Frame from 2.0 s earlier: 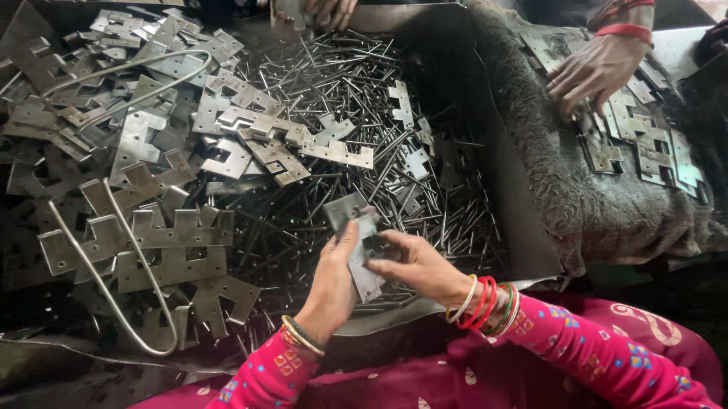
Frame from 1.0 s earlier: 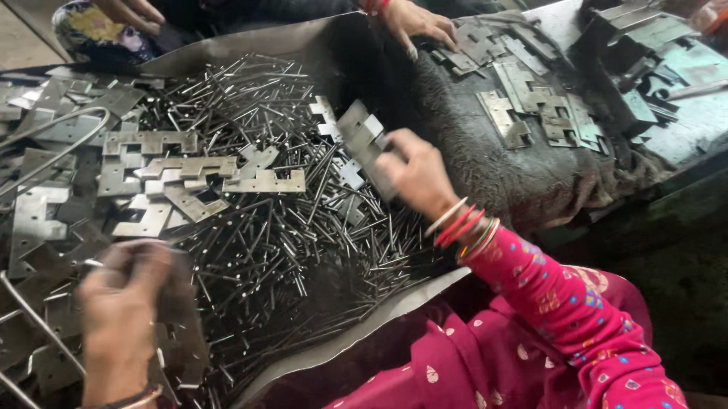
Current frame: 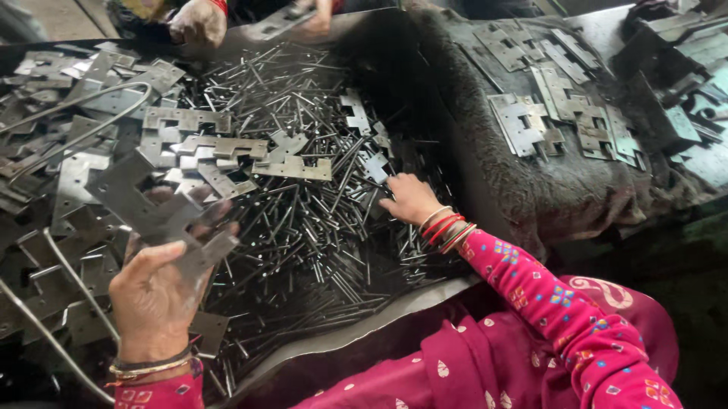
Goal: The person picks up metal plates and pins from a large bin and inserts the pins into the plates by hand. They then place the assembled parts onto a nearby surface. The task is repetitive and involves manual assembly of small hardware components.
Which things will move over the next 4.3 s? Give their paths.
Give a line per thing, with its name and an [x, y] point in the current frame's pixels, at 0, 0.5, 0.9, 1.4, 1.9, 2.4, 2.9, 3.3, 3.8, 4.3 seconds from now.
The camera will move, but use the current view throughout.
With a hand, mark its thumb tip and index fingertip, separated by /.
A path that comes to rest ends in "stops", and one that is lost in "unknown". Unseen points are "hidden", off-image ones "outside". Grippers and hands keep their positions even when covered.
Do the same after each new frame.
large notched hinge plate: [163, 216] [270, 232] [295, 245] [301, 253] [307, 255] [270, 236] [264, 239] [144, 254] [285, 270] [294, 264]
small notched hinge plate: hidden hidden hidden hidden hidden hidden [356, 228] [343, 196] [309, 267] [318, 255]
steel hinge pin: hidden hidden hidden hidden hidden [364, 183] [285, 221] [203, 261] [305, 268] hidden
left hand: [184, 247]/[176, 200] [286, 242]/[272, 238] [297, 259]/[285, 251] [288, 262]/[288, 261] [295, 261]/[294, 261] [268, 243]/[263, 243] [272, 253]/[256, 249] [161, 222]/[188, 224] [266, 241]/[302, 236] [288, 234]/[319, 230]
right hand: [382, 203]/[391, 188] [372, 201]/[375, 198] [396, 183]/[406, 175] [388, 247]/[401, 228] [364, 253]/[371, 235] [378, 216]/[376, 204] [380, 237]/[372, 226] [360, 210]/[361, 205] [323, 275]/[318, 258] [324, 269]/[315, 255]

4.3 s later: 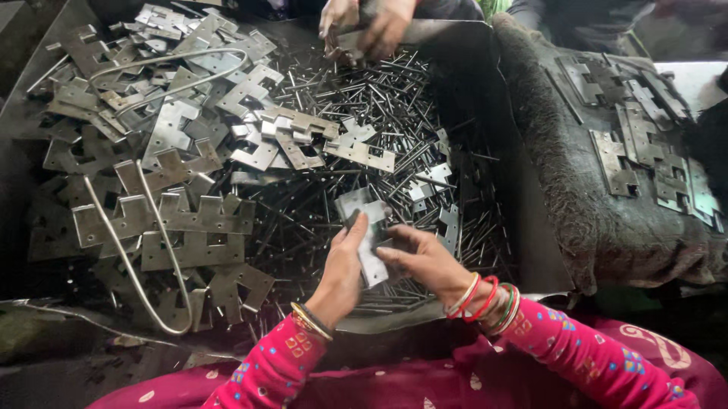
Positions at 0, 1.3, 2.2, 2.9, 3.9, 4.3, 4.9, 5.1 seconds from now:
large notched hinge plate: [364, 236] [509, 140] [593, 162] stops
small notched hinge plate: [377, 236] [519, 138] hidden hidden hidden hidden hidden hidden
large notched hinge plate: hidden [240, 134] [279, 178] [345, 187] [379, 255] [377, 242] [389, 227] [390, 229]
small notched hinge plate: [448, 227] [448, 227] hidden hidden [390, 245] [391, 243] [400, 220] [399, 223]
left hand: [355, 211]/[382, 215] [190, 156]/[191, 144] [264, 164]/[290, 157] [350, 211]/[335, 203] [367, 224]/[392, 231] [363, 217]/[385, 222] [253, 206]/[231, 186] [242, 225]/[239, 194]
right hand: [381, 250]/[373, 237] [525, 154]/[537, 142] [431, 224]/[444, 206] [418, 248]/[419, 214] [385, 243]/[389, 227] [396, 240]/[394, 230] stops

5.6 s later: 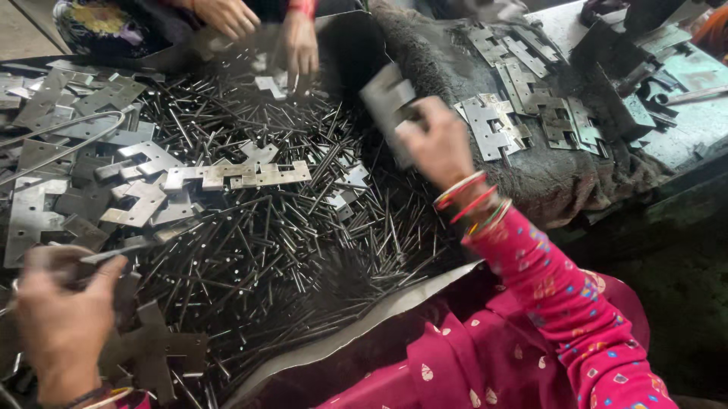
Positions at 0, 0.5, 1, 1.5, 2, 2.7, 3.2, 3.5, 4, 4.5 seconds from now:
large notched hinge plate: [390, 111] [453, 109] [461, 131] stops
large notched hinge plate: [119, 250] [140, 247] [155, 238] [260, 253] [256, 256] [177, 276] [237, 282] [245, 268] [268, 241] [365, 115]
small notched hinge plate: hidden hidden hidden [335, 214] [324, 211] [295, 198] [253, 273] [261, 256] [281, 231] [376, 110]
steel hinge pin: hidden hidden hidden hidden [314, 185] [217, 290] [250, 276] hidden hidden hidden
large notched hinge plate: hidden hidden hidden hidden hidden outside outside outside outside [87, 242]
left hand: [122, 262]/[82, 266] [79, 266]/[62, 255] [173, 278]/[164, 219] [253, 272]/[243, 265] [248, 275]/[239, 265] [179, 249]/[194, 240] [212, 257]/[240, 245] [213, 246]/[252, 238] [127, 288]/[96, 283] [47, 254]/[41, 253]
right hand: [406, 128]/[413, 114] [462, 90]/[482, 82] [349, 186]/[348, 159] [344, 208]/[349, 200] [343, 187]/[351, 188] [307, 204]/[310, 200] [255, 261]/[259, 240] [262, 275]/[253, 258] [279, 241]/[276, 228] [375, 118]/[379, 107]

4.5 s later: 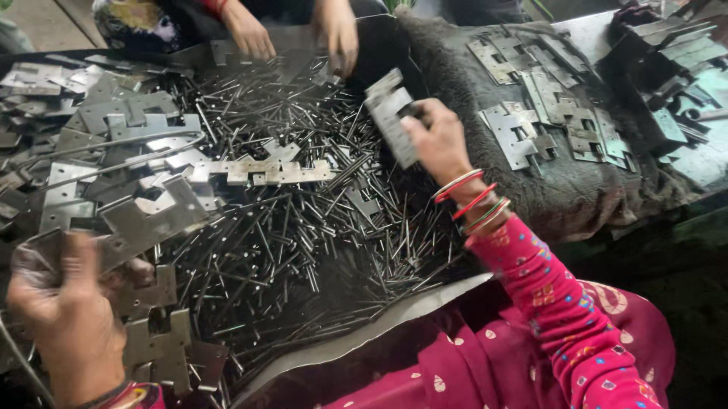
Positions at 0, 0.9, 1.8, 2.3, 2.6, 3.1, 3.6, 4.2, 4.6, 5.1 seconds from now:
large notched hinge plate: [394, 117] [491, 83] hidden hidden hidden hidden hidden hidden hidden hidden
small notched hinge plate: [405, 112] [501, 80] hidden hidden hidden hidden hidden hidden hidden hidden
large notched hinge plate: [125, 227] [75, 268] [219, 251] [206, 240] [130, 267] [287, 276] [309, 293] [287, 237] [345, 183] [408, 119]
small notched hinge plate: [364, 204] [364, 204] [350, 204] [343, 214] [337, 222] [322, 243] [312, 286] [296, 229] [355, 177] [421, 112]
steel hinge pin: hidden hidden hidden hidden [160, 247] [306, 274] hidden hidden hidden hidden
large notched hinge plate: [296, 173] [296, 173] [296, 173] [296, 173] [296, 173] [296, 173] [296, 173] [296, 173] [298, 164] [162, 191]
left hand: [88, 236]/[83, 235] [27, 250]/[51, 228] [239, 261]/[216, 263] [232, 258]/[221, 255] [116, 236]/[137, 233] [293, 252]/[309, 240] [285, 250]/[329, 251] [236, 212]/[248, 202] [289, 181]/[282, 160] [225, 162]/[227, 158]
right hand: [404, 120]/[408, 110] [500, 82]/[514, 76] [364, 196]/[370, 190] [338, 219]/[352, 211] [366, 219]/[364, 201] [323, 220]/[325, 216] [292, 247]/[298, 239] [309, 235]/[306, 225] [352, 182]/[353, 173] [417, 125]/[423, 113]

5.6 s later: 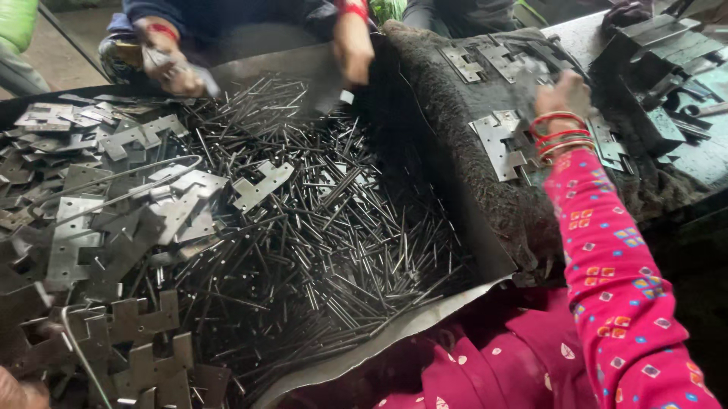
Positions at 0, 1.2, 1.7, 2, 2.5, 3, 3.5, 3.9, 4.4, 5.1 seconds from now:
large notched hinge plate: hidden [259, 308] [256, 308] [241, 302] [171, 317] [197, 322] [186, 324] [240, 327] [241, 326] [251, 322]
steel hinge pin: hidden hidden hidden hidden [206, 339] [240, 326] [221, 322] [268, 328] [275, 326] [283, 323]
small notched hinge plate: hidden hidden hidden hidden hidden [309, 292] [293, 283] [278, 290] [255, 291] [259, 270]
left hand: outside/[18, 298] [269, 317]/[247, 309] [245, 322]/[242, 315] [235, 318]/[233, 300] [169, 282]/[193, 290] [196, 288]/[218, 293] [198, 295]/[215, 283] [243, 301]/[266, 290] [245, 296]/[265, 292] [251, 297]/[269, 289]
right hand: [543, 89]/[555, 82] [351, 262]/[361, 252] [336, 285]/[336, 275] [327, 289]/[333, 274] [319, 285]/[328, 275] [310, 311]/[313, 305] [302, 257]/[301, 243] [291, 278]/[283, 268] [290, 347]/[279, 339] [290, 297]/[290, 286]

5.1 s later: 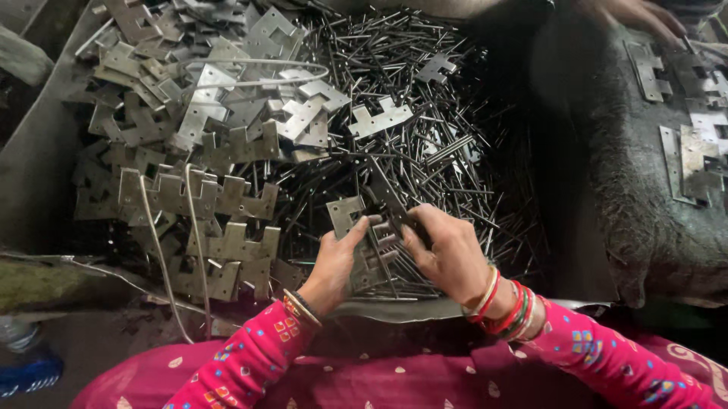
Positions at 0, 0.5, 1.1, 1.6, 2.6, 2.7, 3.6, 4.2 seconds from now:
large notched hinge plate: [357, 241] [353, 238] [399, 200] [659, 91] [660, 141] [660, 141] [660, 141] hidden
small notched hinge plate: [389, 199] [367, 234] [410, 196] [670, 91] hidden hidden hidden hidden
large notched hinge plate: [245, 200] [245, 200] [264, 195] [279, 190] [240, 179] [257, 176] [322, 204] [335, 210]
left hand: [362, 220]/[376, 221] [344, 210]/[367, 210] [295, 232]/[271, 229] [248, 167]/[257, 180] [218, 141]/[230, 144] [230, 144]/[247, 151] [326, 193]/[339, 211] [342, 201]/[350, 218]
right hand: [406, 235]/[410, 226] [394, 243]/[392, 224] [419, 209]/[416, 194] [659, 108]/[676, 98] [434, 246]/[442, 248] [434, 249]/[443, 253] [428, 245]/[426, 253] [415, 241]/[414, 246]

